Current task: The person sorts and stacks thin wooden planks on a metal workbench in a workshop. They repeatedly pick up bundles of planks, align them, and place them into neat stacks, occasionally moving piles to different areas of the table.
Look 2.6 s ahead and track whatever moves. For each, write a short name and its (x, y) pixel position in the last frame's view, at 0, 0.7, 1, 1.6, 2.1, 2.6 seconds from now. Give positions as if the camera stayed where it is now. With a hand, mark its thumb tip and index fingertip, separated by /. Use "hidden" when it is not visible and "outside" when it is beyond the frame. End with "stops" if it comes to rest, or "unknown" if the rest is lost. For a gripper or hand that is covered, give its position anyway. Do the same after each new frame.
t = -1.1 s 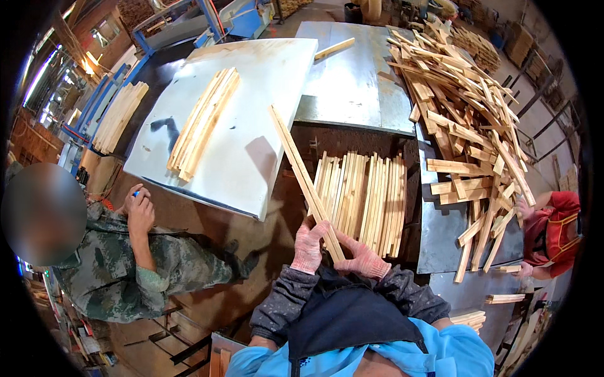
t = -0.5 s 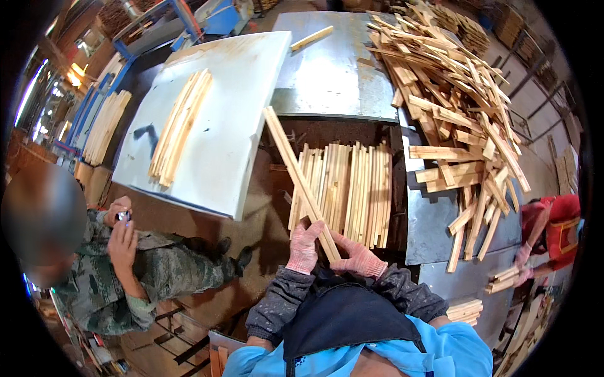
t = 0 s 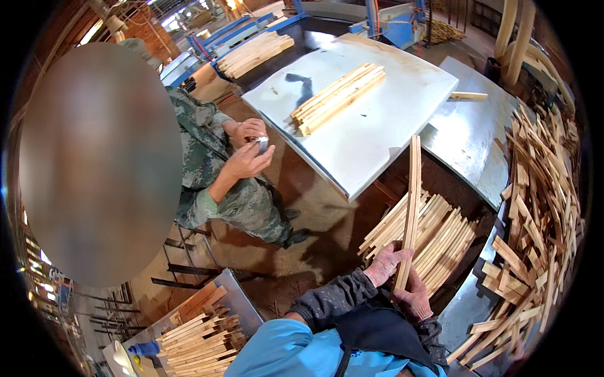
small bundle of thin wooden planks: (413, 209) (395, 211) (376, 193) (341, 152) (335, 149) (333, 149)
left hand: (410, 249)/(410, 246) (396, 252)/(396, 247) (377, 238)/(379, 223) (314, 221)/(319, 230) (298, 228)/(299, 232) (309, 233)/(317, 233)
right hand: (394, 295)/(402, 264) (383, 297)/(391, 264) (366, 275)/(373, 244) (339, 211)/(353, 197) (322, 231)/(331, 193) (315, 230)/(310, 190)

